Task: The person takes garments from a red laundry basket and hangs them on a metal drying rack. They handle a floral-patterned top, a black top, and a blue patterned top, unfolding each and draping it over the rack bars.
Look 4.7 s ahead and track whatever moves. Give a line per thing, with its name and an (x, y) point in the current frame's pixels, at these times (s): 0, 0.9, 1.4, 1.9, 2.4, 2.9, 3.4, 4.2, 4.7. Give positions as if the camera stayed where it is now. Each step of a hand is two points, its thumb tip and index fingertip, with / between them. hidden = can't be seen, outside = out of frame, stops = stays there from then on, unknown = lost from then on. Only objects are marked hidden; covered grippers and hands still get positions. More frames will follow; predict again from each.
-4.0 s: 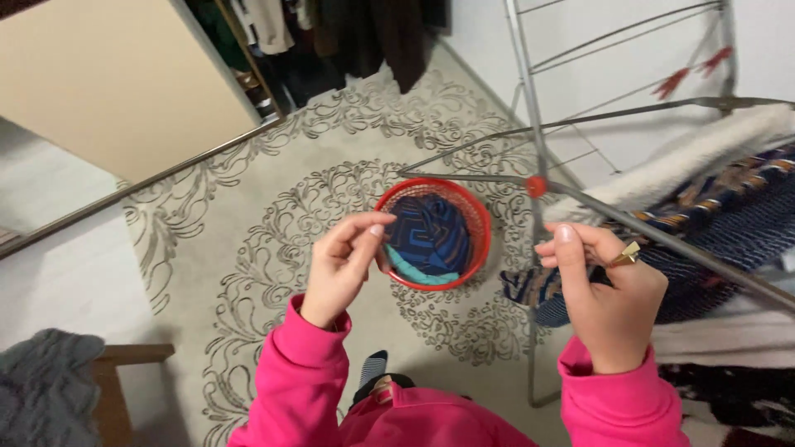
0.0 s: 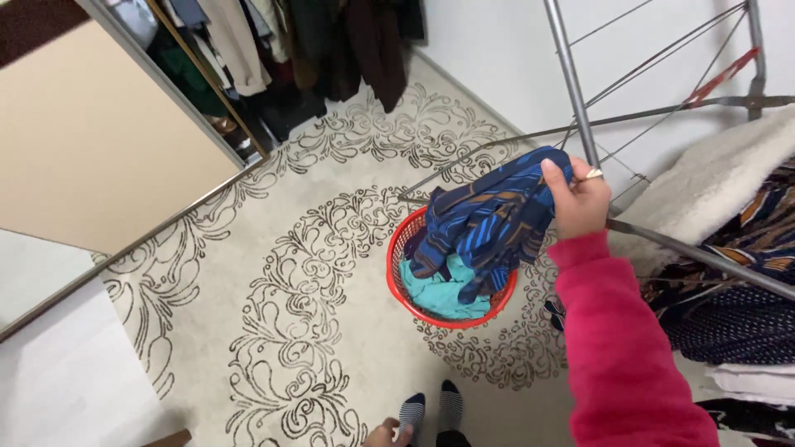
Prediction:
blue patterned top: (493, 221) (570, 277) (560, 297) (523, 346) (482, 347) (517, 304) (573, 296) (558, 243) (512, 218)
left hand: (414, 423)/(398, 425) (492, 287)/(476, 261) (460, 230)/(466, 235) (600, 196)/(592, 216) (571, 204)/(566, 226) (539, 178)/(538, 201) (520, 144)/(514, 165) (461, 186)/(464, 154) (425, 109)/(442, 89)
right hand: (548, 161)/(547, 170) (707, 142)/(707, 141) (715, 155)/(713, 157) (628, 234)/(635, 196) (492, 299)/(507, 287) (563, 272)/(559, 248) (655, 282)/(656, 273) outside (785, 226)/(787, 213)

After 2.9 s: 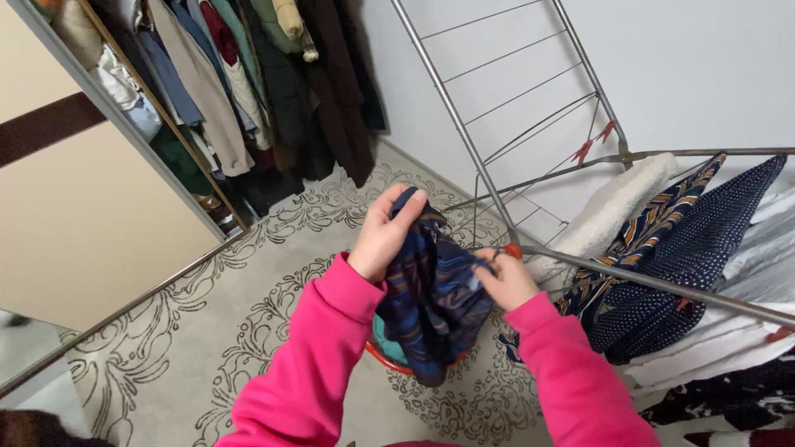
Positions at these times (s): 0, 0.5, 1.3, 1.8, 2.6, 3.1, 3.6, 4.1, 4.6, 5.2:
blue patterned top: (435, 292) (468, 277) (456, 243) (423, 227) (414, 262) (414, 254) (429, 244) (425, 240) (403, 230) (399, 235)
left hand: (422, 190)/(425, 205) (417, 176)/(416, 190) (387, 209)/(389, 190) (361, 162)/(371, 149) (351, 176)/(360, 178) (356, 146)/(357, 152) (357, 182)/(352, 173) (349, 143)/(363, 138) (339, 126)/(349, 123) (331, 138)/(335, 136)
right hand: (475, 274)/(472, 257) (521, 262)/(522, 256) (600, 196)/(604, 188) (575, 211)/(576, 204) (573, 263)/(577, 248) (545, 287)/(549, 263) (579, 234)/(580, 239) (564, 246)/(578, 245) (537, 251)/(556, 253) (545, 254)/(553, 245)

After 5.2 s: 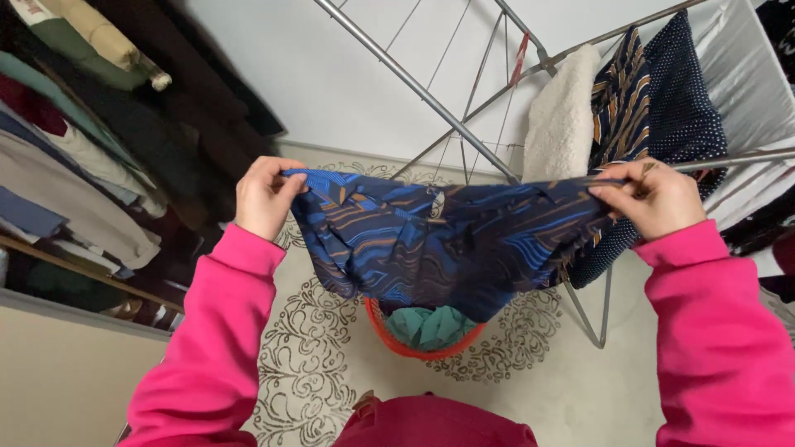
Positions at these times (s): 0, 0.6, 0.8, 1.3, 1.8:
blue patterned top: (441, 246) (472, 280) (478, 287) (514, 268) (477, 349)
left hand: (300, 176)/(303, 172) (311, 203)/(321, 198) (318, 214)/(324, 211) (335, 220)/(341, 213) (339, 311)/(345, 308)
right hand: (598, 193)/(599, 181) (624, 216)/(632, 216) (628, 214)/(635, 210) (710, 160)/(715, 149) (593, 314)/(593, 299)

